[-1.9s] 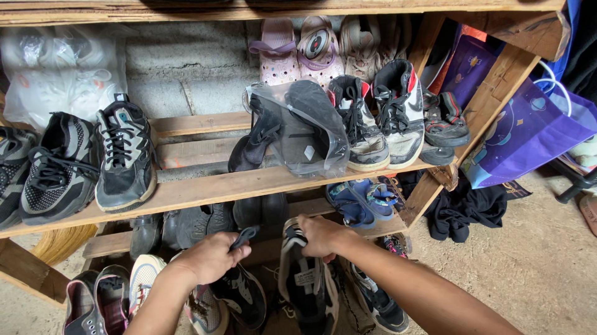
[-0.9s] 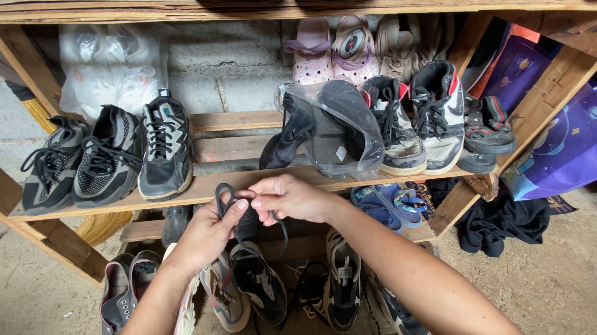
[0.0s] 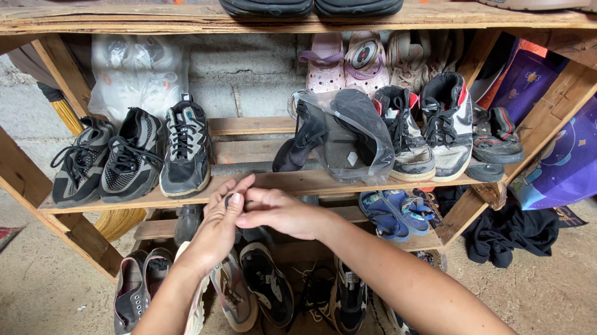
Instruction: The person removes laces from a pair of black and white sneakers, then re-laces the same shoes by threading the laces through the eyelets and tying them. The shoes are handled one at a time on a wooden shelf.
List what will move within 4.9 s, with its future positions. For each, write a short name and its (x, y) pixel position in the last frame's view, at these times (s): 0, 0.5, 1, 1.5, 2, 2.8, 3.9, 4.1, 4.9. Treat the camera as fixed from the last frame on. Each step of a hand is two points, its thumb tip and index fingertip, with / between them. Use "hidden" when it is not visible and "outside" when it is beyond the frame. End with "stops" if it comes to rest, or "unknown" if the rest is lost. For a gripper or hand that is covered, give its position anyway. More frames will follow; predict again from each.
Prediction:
black shoelace: (232, 198) (264, 229) (270, 277) (237, 233) (290, 144) (271, 151) (278, 178) (273, 174) (271, 175)
black and grey sneaker with teal accents: (267, 284) (267, 284) (267, 290) (245, 282) (258, 186) (255, 173) (257, 168) stops
left hand: (237, 192)/(250, 179) (253, 240)/(246, 246) (254, 237)/(247, 218) (236, 242)/(221, 221) (229, 191)/(196, 152) (259, 239)/(244, 173) (274, 187)/(274, 181) (258, 187)/(255, 184) (263, 176)/(261, 175)
right hand: (242, 220)/(231, 204) (284, 216)/(288, 217) (272, 280)/(268, 279) (254, 265)/(244, 255) (272, 153)/(276, 138) (256, 153)/(264, 145) (279, 178)/(282, 175) (284, 171)/(279, 165) (271, 176)/(269, 174)

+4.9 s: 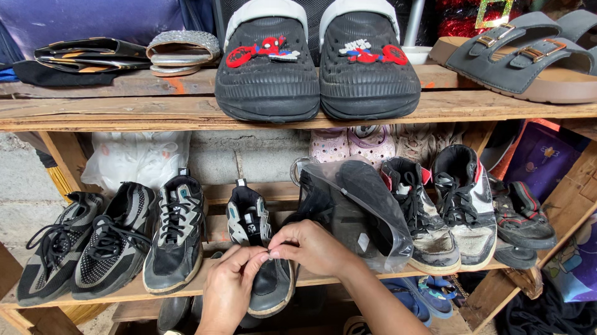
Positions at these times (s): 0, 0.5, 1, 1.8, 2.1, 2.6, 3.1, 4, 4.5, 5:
black shoelace: (274, 252) (299, 268) (298, 284) (264, 247) (264, 249) (175, 253) (257, 259) (260, 262) (259, 261) (262, 266)
left hand: (266, 255)/(263, 252) (261, 259)/(258, 244) (259, 255)/(264, 245) (264, 252)/(260, 246) (266, 246)/(258, 246) (50, 257)/(62, 242) (237, 234)/(240, 230) (244, 248)/(248, 252) (242, 247)/(246, 252) (250, 262)/(245, 251)
right hand: (274, 254)/(272, 250) (280, 241)/(281, 239) (274, 248)/(276, 245) (270, 234)/(280, 242) (271, 237)/(281, 241) (268, 237)/(279, 234) (256, 233)/(249, 231) (251, 247)/(254, 241) (258, 244)/(254, 244) (254, 248)/(250, 247)

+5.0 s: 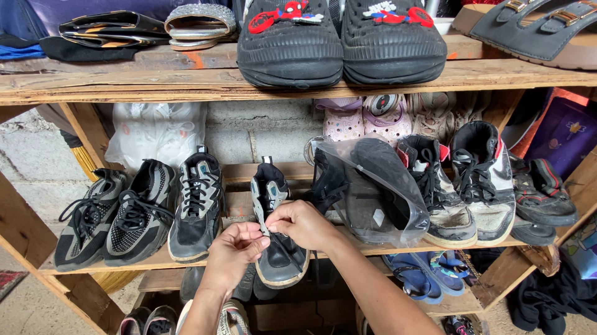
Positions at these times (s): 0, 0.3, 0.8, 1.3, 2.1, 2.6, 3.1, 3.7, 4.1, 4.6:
black shoelace: (278, 245) (279, 242) (174, 236) (262, 228) (279, 228) (277, 232) (278, 231) (320, 210) (305, 214) (367, 148)
left hand: (266, 240)/(261, 229) (264, 237)/(262, 233) (36, 239)/(46, 238) (255, 240)/(251, 227) (219, 245)/(212, 227) (259, 229)/(253, 229) (258, 232)/(253, 234) (248, 227)/(244, 238) (292, 222)/(300, 217) (274, 235)/(277, 223)
right hand: (270, 226)/(267, 225) (278, 219)/(267, 215) (274, 204)/(270, 209) (280, 222)/(270, 216) (280, 229)/(275, 221) (290, 237)/(295, 232) (298, 232)/(302, 233) (318, 197)/(330, 216) (311, 205)/(325, 227) (399, 119)/(369, 147)

